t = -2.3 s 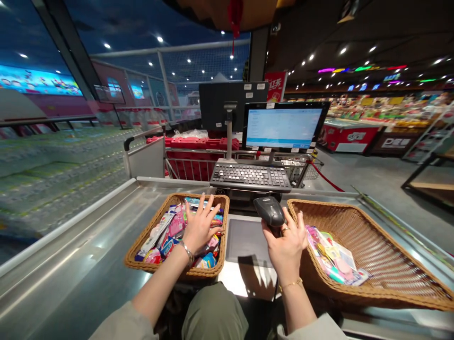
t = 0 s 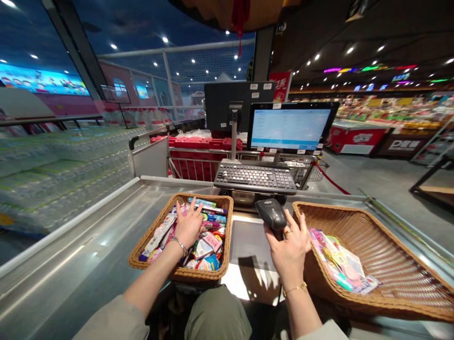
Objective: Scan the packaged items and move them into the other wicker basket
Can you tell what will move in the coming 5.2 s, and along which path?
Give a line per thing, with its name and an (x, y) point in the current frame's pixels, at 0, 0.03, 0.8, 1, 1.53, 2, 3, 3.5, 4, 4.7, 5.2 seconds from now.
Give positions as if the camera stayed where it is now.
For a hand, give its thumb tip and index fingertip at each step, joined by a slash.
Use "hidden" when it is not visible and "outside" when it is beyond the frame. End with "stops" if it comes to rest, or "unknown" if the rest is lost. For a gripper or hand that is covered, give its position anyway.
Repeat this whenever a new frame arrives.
black barcode scanner: (271, 213) (271, 213) (270, 215) (269, 216) (270, 218) (272, 220) (272, 221) (286, 218) (311, 220) (355, 227) (392, 235)
slim magenta pen pack: hidden hidden (224, 201) (234, 198) (249, 196) (252, 196) (253, 194) (262, 195) (283, 199) (316, 203) (339, 217)
left hand: (203, 225)/(204, 222) (203, 224)/(204, 222) (217, 207)/(216, 199) (226, 205)/(225, 198) (239, 202)/(237, 196) (241, 202)/(239, 195) (243, 201)/(240, 193) (249, 202)/(247, 194) (266, 205)/(264, 196) (292, 208)/(290, 200) (309, 218)/(310, 209)
right hand: (268, 226)/(272, 225) (268, 226)/(273, 225) (268, 229)/(272, 226) (268, 229)/(272, 228) (270, 233)/(273, 228) (272, 234)/(274, 227) (275, 235)/(275, 227) (285, 234)/(288, 228) (310, 234)/(314, 229) (348, 241)/(355, 241) (376, 245)/(392, 244)

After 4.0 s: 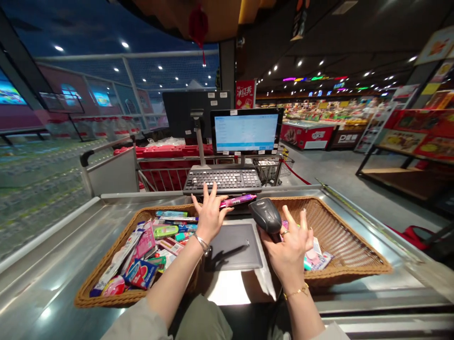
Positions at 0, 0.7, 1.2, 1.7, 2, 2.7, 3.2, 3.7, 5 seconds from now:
black barcode scanner: (266, 215) (299, 216) (325, 217) (327, 217) (309, 216) (259, 217) (238, 218) (229, 220) (224, 220)
slim magenta pen pack: (238, 200) (265, 200) (285, 209) (297, 230) (297, 230) hidden hidden hidden hidden
left hand: (229, 208)/(227, 199) (252, 207)/(251, 199) (268, 213)/(268, 205) (286, 217)/(286, 197) (275, 219)/(272, 197) (230, 230)/(224, 206) (191, 239)/(187, 217) (166, 242)/(165, 223) (161, 241)/(164, 229)
right hand: (264, 229)/(269, 223) (294, 228)/(301, 228) (315, 228)/(326, 224) (316, 228)/(328, 224) (303, 228)/(310, 227) (257, 231)/(263, 222) (236, 232)/(240, 229) (227, 234)/(232, 231) (222, 233)/(228, 232)

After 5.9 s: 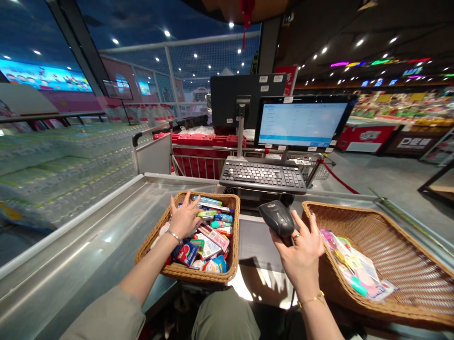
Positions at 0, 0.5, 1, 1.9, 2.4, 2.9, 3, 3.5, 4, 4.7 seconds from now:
black barcode scanner: (277, 217) (283, 218) (289, 219) (294, 222) (296, 225) (298, 225) (300, 225) (327, 223) (369, 229) (422, 242)
small lime green pack: (206, 213) (223, 205) (243, 203) (263, 198) (267, 198) (269, 197) (269, 197) (282, 200) (303, 209) (336, 231)
left hand: (200, 216)/(204, 213) (212, 209)/(218, 204) (232, 205)/(238, 199) (252, 201)/(259, 194) (257, 200)/(263, 194) (259, 200)/(266, 192) (259, 200)/(266, 193) (272, 202)/(280, 194) (293, 209)/(304, 201) (332, 231)/(345, 222)
right hand: (275, 231)/(280, 230) (280, 233)/(285, 230) (288, 234)/(292, 231) (296, 239)/(297, 233) (299, 241)/(299, 233) (301, 241)/(301, 234) (303, 241)/(304, 232) (327, 240)/(331, 230) (362, 242)/(369, 238) (402, 249)/(420, 251)

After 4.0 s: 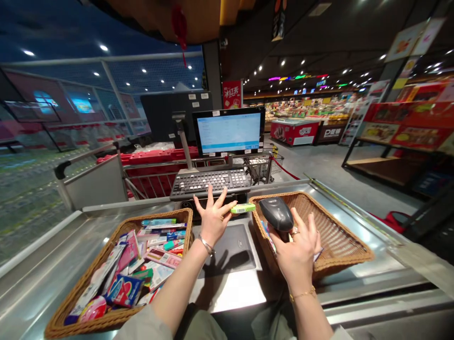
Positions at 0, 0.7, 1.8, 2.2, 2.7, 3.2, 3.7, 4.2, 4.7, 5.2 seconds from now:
black barcode scanner: (277, 213) (309, 213) (257, 216) (229, 222) (212, 229) (205, 231) (203, 231) (203, 230) (203, 231) (210, 230)
small lime green pack: (243, 208) (271, 220) (281, 239) (285, 247) stops
long white pack with blue end: (96, 282) (96, 282) (96, 282) (96, 282) (96, 282) (96, 282) (96, 282) (109, 283) (106, 294) (110, 292)
left hand: (231, 211)/(237, 202) (263, 222)/(270, 211) (232, 241)/(221, 213) (203, 247)/(191, 219) (163, 260)/(154, 234) (116, 266)/(121, 247) (102, 270)/(121, 256) (101, 275)/(109, 265) (102, 284)/(116, 269) (101, 287)/(113, 274)
right hand: (272, 226)/(280, 221) (298, 223)/(310, 220) (254, 230)/(260, 221) (228, 237)/(234, 228) (210, 244)/(216, 238) (201, 247)/(209, 243) (200, 246)/(208, 241) (200, 244)/(209, 240) (202, 245)/(209, 241) (207, 244)/(214, 239)

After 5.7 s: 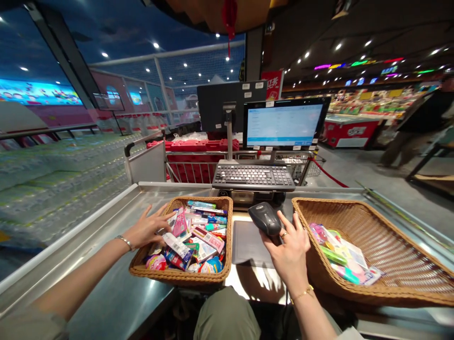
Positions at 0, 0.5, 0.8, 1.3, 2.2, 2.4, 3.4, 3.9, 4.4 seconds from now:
black barcode scanner: (265, 218) (269, 219) (272, 220) (273, 220) (278, 219) (280, 220) (291, 218) (324, 219) (367, 225)
long white pack with blue end: (175, 246) (205, 222) (215, 215) (235, 208) (253, 200) (255, 199) (263, 199) (283, 202) (311, 213)
left hand: (166, 242)/(168, 234) (192, 226)/(188, 219) (207, 220)/(200, 216) (223, 214)/(219, 211) (242, 205)/(238, 203) (243, 205)/(240, 203) (253, 204)/(249, 202) (271, 205)/(269, 201) (296, 207)/(296, 205)
right hand: (264, 233)/(268, 228) (269, 233)/(272, 229) (271, 233)/(275, 230) (272, 234)/(276, 229) (279, 235)/(282, 231) (281, 234)/(283, 230) (292, 234)/(294, 227) (321, 233)/(331, 223) (357, 235)/(365, 234)

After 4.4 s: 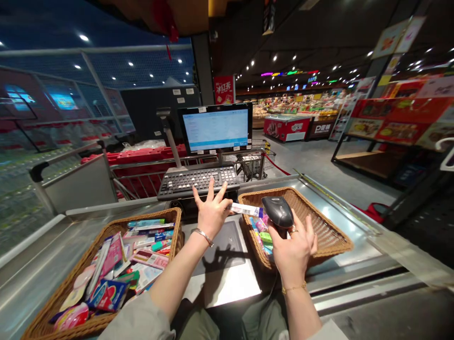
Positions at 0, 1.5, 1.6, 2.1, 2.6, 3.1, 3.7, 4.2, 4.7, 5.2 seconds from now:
black barcode scanner: (278, 212) (261, 208) (251, 208) (210, 215) (185, 228) (182, 230) (187, 228) (189, 226) (197, 226) (202, 227)
long white pack with blue end: (245, 210) (253, 221) stops
pink pencil pack: (149, 258) (149, 258) (149, 258) (149, 258) (149, 258) (143, 262) (137, 245) (151, 219) (168, 211) (177, 208)
left hand: (231, 208)/(231, 205) (226, 226)/(219, 202) (218, 229)/(210, 205) (166, 244)/(163, 223) (144, 264)/(147, 246) (146, 264)/(149, 252) (138, 248)/(137, 238) (153, 228)/(150, 220) (171, 219)/(167, 210) (179, 217)/(175, 207)
right hand: (271, 223)/(279, 220) (254, 219)/(263, 214) (246, 220)/(254, 214) (208, 229)/(214, 224) (184, 241)/(189, 236) (181, 243)/(185, 238) (186, 241)/(190, 236) (187, 240)/(193, 234) (197, 240)/(200, 234) (204, 240)/(205, 232)

